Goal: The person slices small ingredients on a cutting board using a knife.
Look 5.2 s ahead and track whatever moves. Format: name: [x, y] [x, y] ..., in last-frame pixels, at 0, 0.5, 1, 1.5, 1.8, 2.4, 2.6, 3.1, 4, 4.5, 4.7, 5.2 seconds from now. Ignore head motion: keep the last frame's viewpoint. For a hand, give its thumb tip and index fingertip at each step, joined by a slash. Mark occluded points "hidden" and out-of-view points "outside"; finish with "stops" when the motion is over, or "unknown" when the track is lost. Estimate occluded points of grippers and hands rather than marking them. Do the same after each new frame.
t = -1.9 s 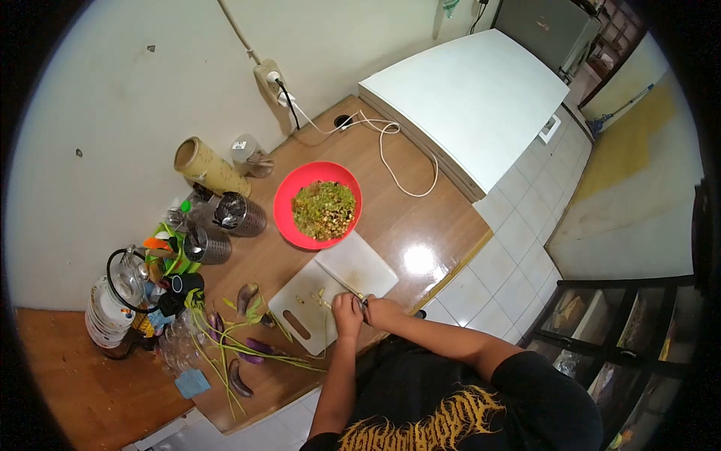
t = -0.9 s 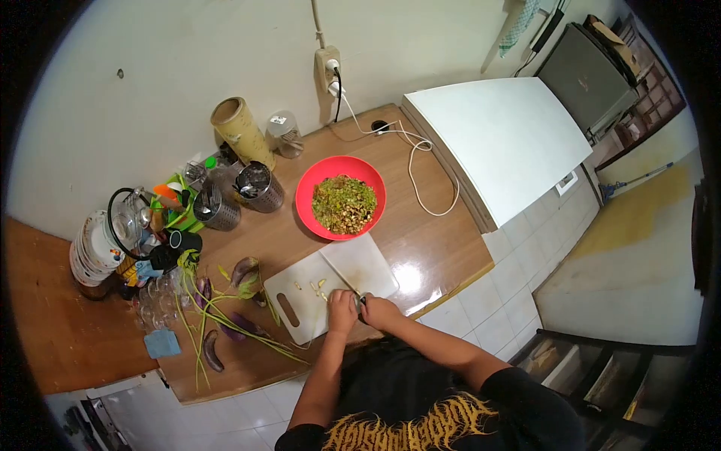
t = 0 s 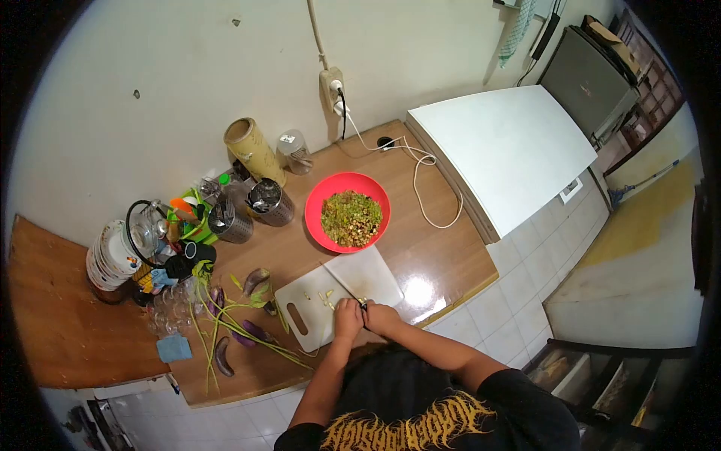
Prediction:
kitchen knife with black handle: [350, 291] [350, 296] [329, 257] [315, 255] [382, 291] [387, 296] [389, 306] [382, 302] [385, 289] [383, 289] [379, 291] [367, 286]
small eggplant pieces: [362, 301] [362, 302] [360, 259] [358, 241] hidden hidden hidden hidden hidden hidden hidden hidden
thin eggplant strips: [329, 295] [329, 295] [329, 295] [329, 295] [329, 295] [329, 295] [329, 295] [328, 295] [327, 295] [358, 293] [373, 295] [374, 296]
left hand: [359, 305]/[357, 306] [356, 305]/[354, 303] [363, 270]/[360, 266] [361, 256]/[358, 243] [343, 294]/[340, 288] [367, 302]/[360, 296] [365, 300]/[359, 297] [337, 290]/[338, 290] [326, 304]/[321, 296] [357, 298]/[357, 294] [369, 301]/[368, 299] [369, 303]/[368, 301]
right hand: [363, 311]/[371, 309] [371, 315]/[379, 311] [370, 276]/[374, 267] [367, 271]/[371, 262] [405, 314]/[409, 308] [399, 306]/[407, 312] [402, 318]/[410, 325] [398, 317]/[404, 330] [407, 310]/[409, 306] [399, 311]/[404, 308] [392, 311]/[400, 308] [381, 312]/[389, 304]

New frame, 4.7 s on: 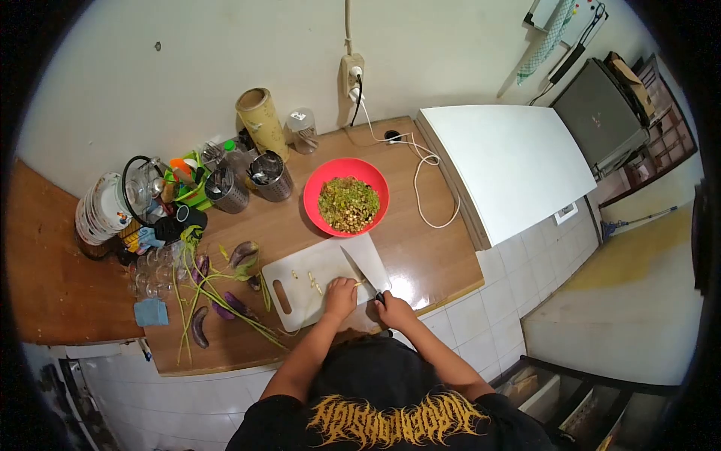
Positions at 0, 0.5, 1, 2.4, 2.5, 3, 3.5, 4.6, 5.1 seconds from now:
kitchen knife with black handle: [366, 280] [355, 273] [352, 271] [350, 275] [350, 271] stops
right hand: [377, 302]/[385, 300] [365, 301]/[374, 294] [365, 299]/[372, 293] [365, 300]/[370, 297] [365, 299]/[370, 295] [362, 298]/[368, 291] stops

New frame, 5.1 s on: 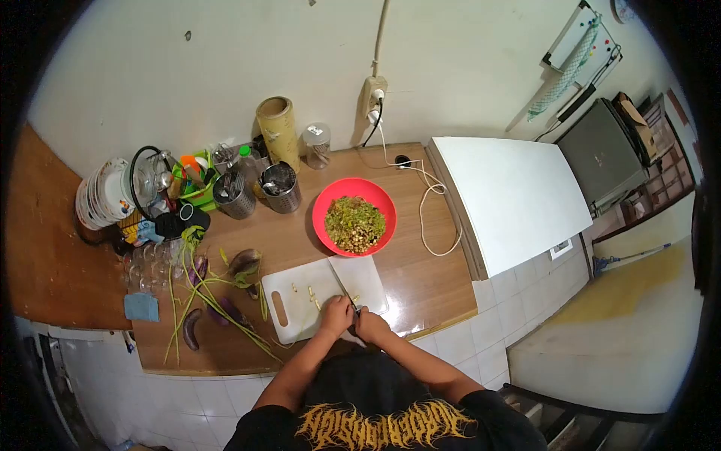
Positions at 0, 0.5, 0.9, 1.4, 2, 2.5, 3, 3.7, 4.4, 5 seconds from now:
kitchen knife with black handle: [346, 291] [362, 295] [370, 298] [358, 301] [357, 302] [352, 298] [350, 293] [352, 291] [369, 300] [372, 300]
left hand: [350, 307]/[348, 306] [356, 308]/[353, 298] [359, 314]/[356, 314] [359, 318]/[353, 309] [356, 316]/[352, 307] [356, 315]/[353, 306] [356, 313]/[352, 304] [356, 314]/[353, 305] [354, 300]/[351, 296] [356, 310]/[355, 303]
right hand: [357, 319]/[365, 315] [373, 325]/[381, 321] [378, 326]/[385, 323] [369, 324]/[378, 324] [367, 326]/[376, 324] [365, 325]/[372, 323] [361, 316]/[370, 315] [367, 314]/[371, 310] [381, 326]/[387, 325] [381, 324]/[385, 322]

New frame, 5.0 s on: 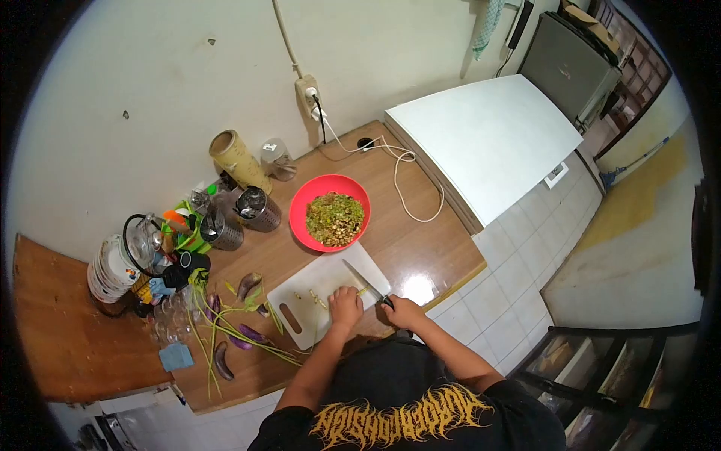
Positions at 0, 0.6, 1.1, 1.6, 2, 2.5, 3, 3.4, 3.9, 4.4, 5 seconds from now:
kitchen knife with black handle: [370, 285] [369, 289] [363, 289] [354, 282] [353, 281] [351, 281] [351, 284] [353, 285] [352, 288] [351, 287] [361, 285]
right hand: [384, 306]/[390, 303] [385, 309]/[391, 306] [379, 313]/[387, 310] [371, 304]/[380, 303] [369, 301]/[375, 299] [369, 302]/[375, 299] [370, 307]/[378, 304] [371, 308]/[377, 307] [370, 311]/[376, 310] [369, 306]/[374, 305] [373, 306]/[379, 303]

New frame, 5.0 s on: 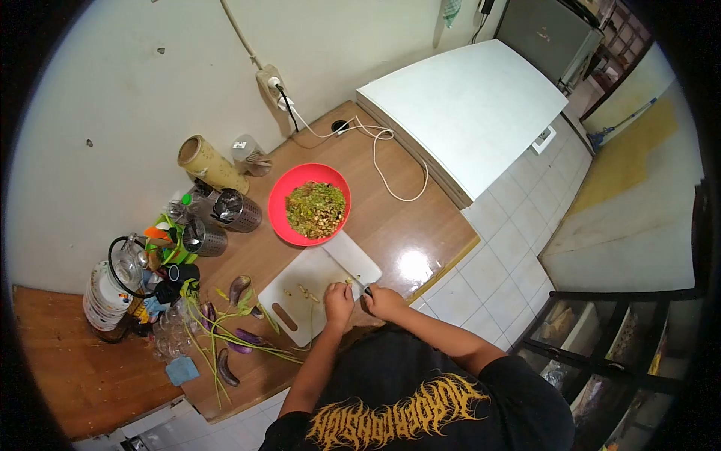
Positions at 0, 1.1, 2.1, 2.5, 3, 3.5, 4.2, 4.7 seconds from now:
thin eggplant strips: [313, 298] [313, 298] [313, 298] [313, 298] [313, 298] [313, 298] [319, 293] [341, 290]
left hand: [349, 287]/[347, 290] [349, 290]/[346, 287] [344, 285]/[341, 284] [345, 286]/[343, 286] [343, 284]/[341, 284] [335, 312]/[331, 314] [321, 295]/[317, 297] [340, 293]/[338, 291]

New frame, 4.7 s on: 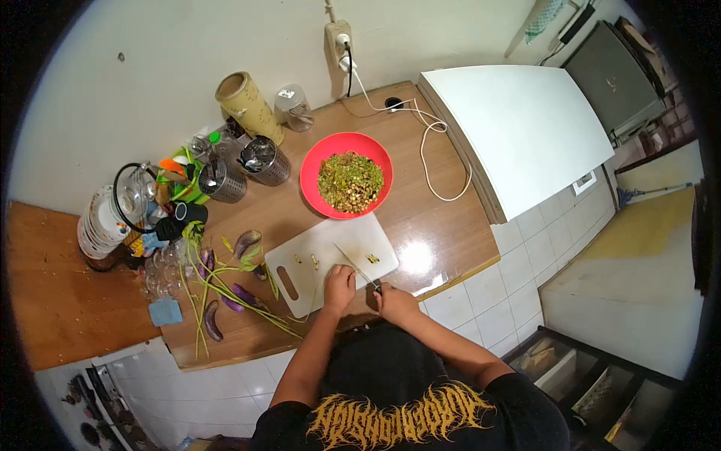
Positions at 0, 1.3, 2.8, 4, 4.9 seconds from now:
kitchen knife with black handle: [360, 271] [345, 259] [343, 259] [333, 251] [336, 251]
thin eggplant strips: [355, 272] [347, 268] [339, 269] hidden hidden
right hand: [376, 293]/[386, 291] [360, 287]/[371, 287] [354, 285]/[365, 284] [345, 277]/[357, 278] [345, 281]/[358, 280]

